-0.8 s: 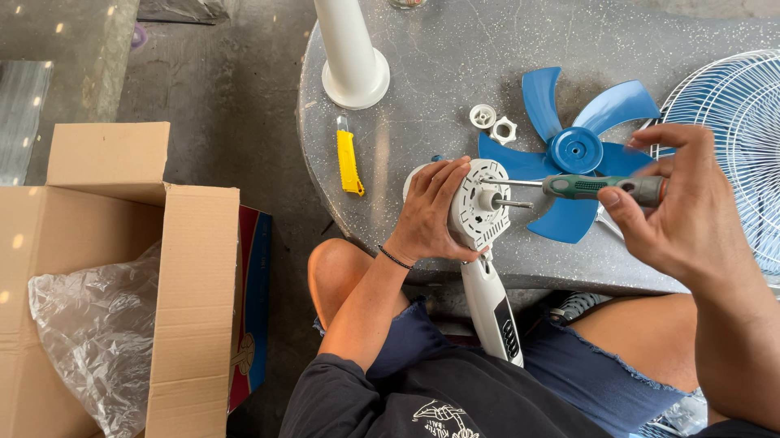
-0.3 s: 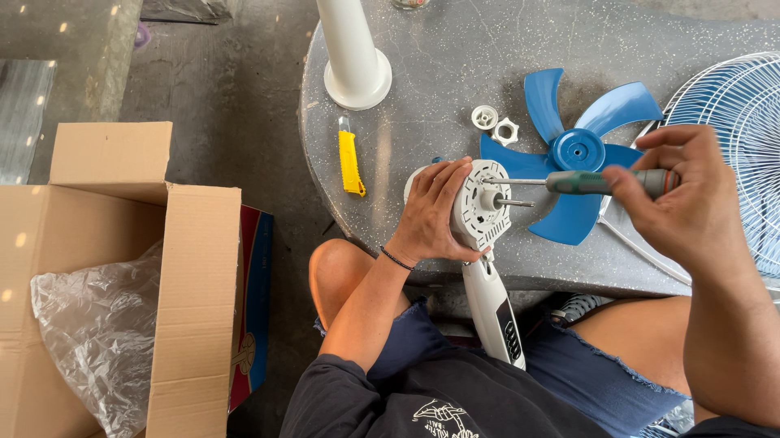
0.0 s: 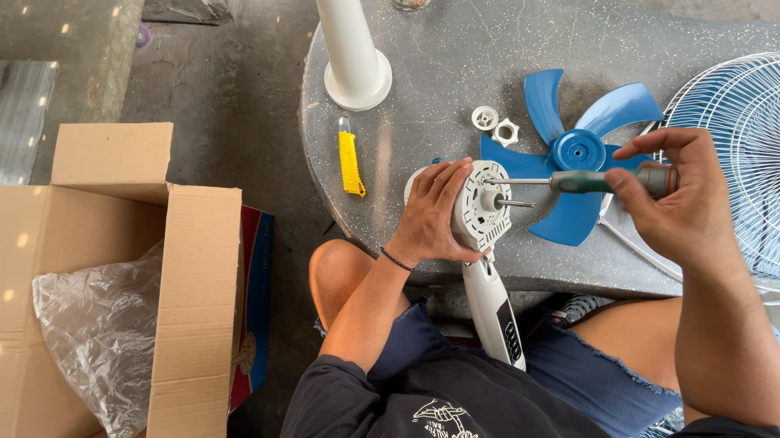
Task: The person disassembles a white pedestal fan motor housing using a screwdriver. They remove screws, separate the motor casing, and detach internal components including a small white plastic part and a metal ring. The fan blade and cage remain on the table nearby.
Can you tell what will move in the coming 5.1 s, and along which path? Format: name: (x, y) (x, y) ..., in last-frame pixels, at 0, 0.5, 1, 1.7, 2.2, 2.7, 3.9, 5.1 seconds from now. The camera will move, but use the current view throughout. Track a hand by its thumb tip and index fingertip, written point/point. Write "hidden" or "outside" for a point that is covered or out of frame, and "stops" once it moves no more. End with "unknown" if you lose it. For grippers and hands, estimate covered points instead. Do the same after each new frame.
green and gray screwdriver: (590, 181) (591, 182) (601, 178) (591, 199) (581, 208) (581, 207) (579, 220) (580, 214)
right hand: (613, 175)/(648, 141) (631, 184)/(645, 154) (644, 171)/(660, 168) (627, 191)/(644, 181) (614, 202)/(632, 190) (615, 197)/(633, 189) (598, 229)/(645, 178) (595, 232)/(631, 176)

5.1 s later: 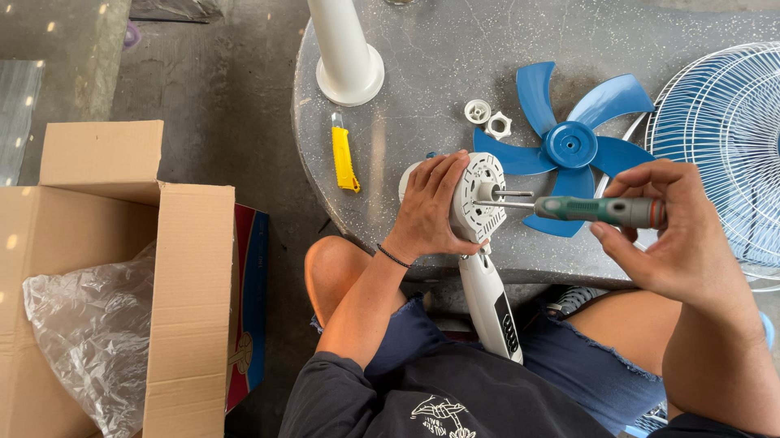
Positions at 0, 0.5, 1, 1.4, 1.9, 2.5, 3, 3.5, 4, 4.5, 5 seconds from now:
green and gray screwdriver: (576, 208) (577, 207) (578, 210) (579, 206) (579, 212) (591, 201) (591, 215) (586, 215) (585, 217) (581, 222) (582, 223)
right hand: (592, 225)/(627, 169) (610, 209)/(650, 171) (600, 212)/(638, 177) (596, 215)/(627, 186) (601, 222)/(632, 182) (614, 213)/(648, 194) (613, 219)/(641, 198) (607, 219)/(633, 199) (605, 222)/(629, 203) (609, 220)/(623, 215) (615, 225)/(630, 203)

